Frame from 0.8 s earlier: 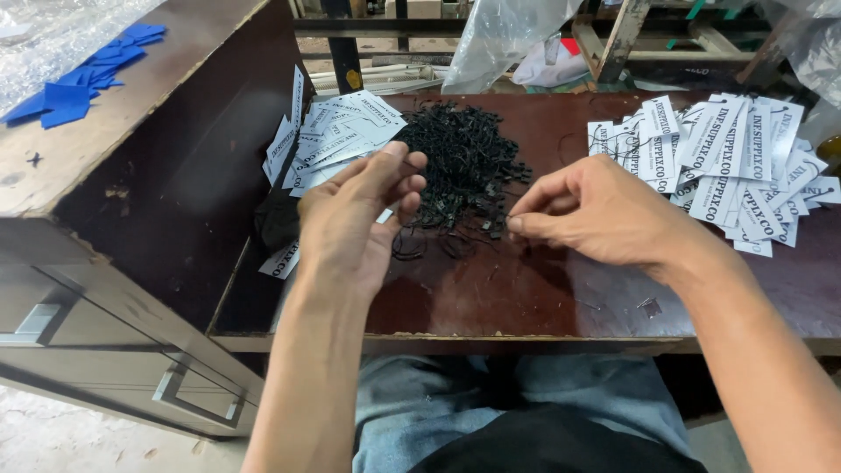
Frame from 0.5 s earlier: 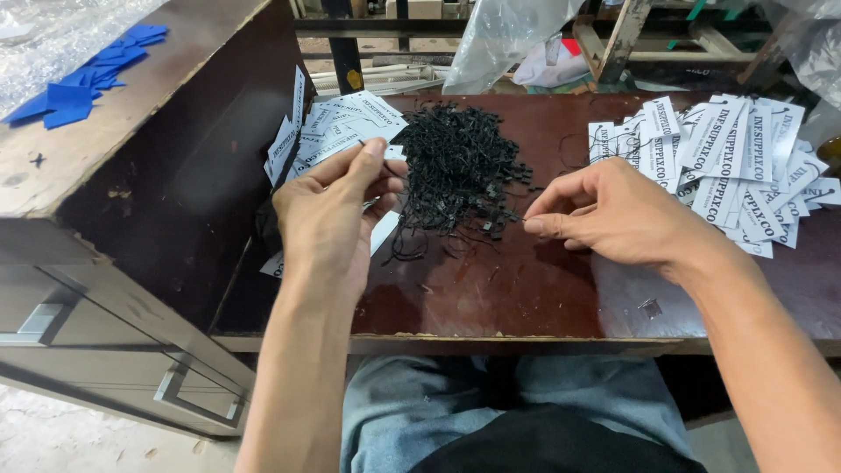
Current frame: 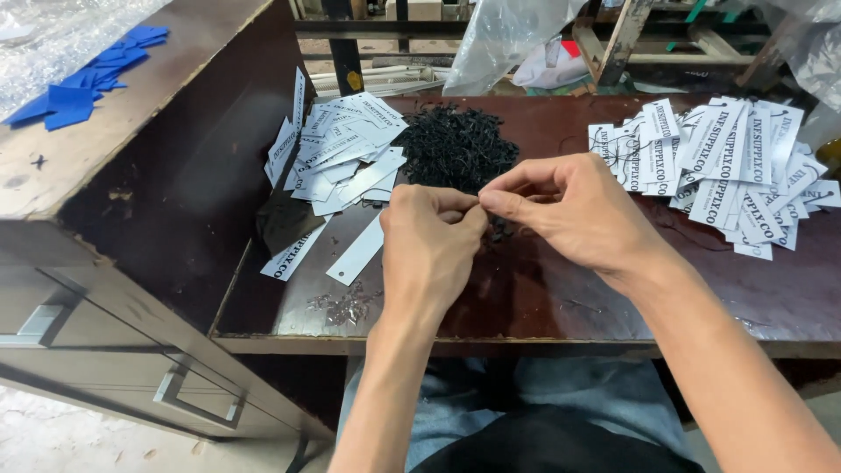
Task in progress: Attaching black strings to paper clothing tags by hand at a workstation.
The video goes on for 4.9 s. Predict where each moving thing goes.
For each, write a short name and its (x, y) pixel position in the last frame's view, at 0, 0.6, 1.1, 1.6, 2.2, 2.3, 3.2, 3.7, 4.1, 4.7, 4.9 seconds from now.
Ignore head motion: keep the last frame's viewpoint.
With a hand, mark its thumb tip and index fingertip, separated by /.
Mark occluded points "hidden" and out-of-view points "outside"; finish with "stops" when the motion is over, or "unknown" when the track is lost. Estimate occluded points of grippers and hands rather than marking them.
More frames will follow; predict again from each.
white printed paper tag: (360, 248) (360, 248) (371, 233) (363, 238) (359, 239) (353, 236) (428, 160) (423, 171) (441, 184) (434, 173) (429, 171)
black tag string: (488, 215) (499, 220) (499, 219) (496, 221) (497, 218) (496, 216) (452, 229) (460, 228) (462, 238) stops
left hand: (474, 210)/(492, 233) (400, 238)/(366, 208) (350, 218)/(353, 219) (361, 260)/(340, 224) (361, 260)/(270, 167) (357, 251)/(299, 176) (435, 198)/(454, 209) (436, 217)/(443, 198) (449, 223)/(455, 189) (459, 217)/(459, 191) (455, 215)/(451, 180)
right hand: (480, 202)/(477, 207) (504, 191)/(506, 198) (497, 195)/(503, 197) (491, 201)/(498, 198) (493, 198)/(505, 194) (490, 198)/(499, 191) (448, 220)/(449, 218) (454, 221)/(469, 205) (459, 227)/(456, 212) (456, 218)/(452, 217) (461, 206)/(456, 212)

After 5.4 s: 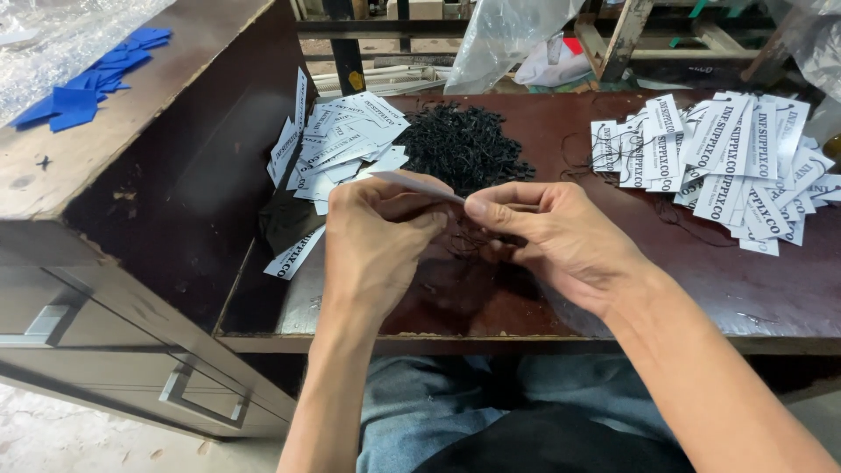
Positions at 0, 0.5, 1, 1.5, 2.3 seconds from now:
white printed paper tag: (417, 187) (431, 194) (433, 210) (406, 194) (358, 160)
black tag string: (467, 234) (473, 230) (483, 206) (478, 170) (455, 238)
left hand: (457, 211)/(454, 184) (429, 193)/(424, 178) (418, 216)/(415, 210) (400, 199)/(394, 198) (360, 175)/(349, 176)
right hand: (469, 208)/(470, 212) (478, 201)/(482, 200) (477, 180)/(479, 187) (501, 174)/(500, 161) (472, 245)/(470, 244)

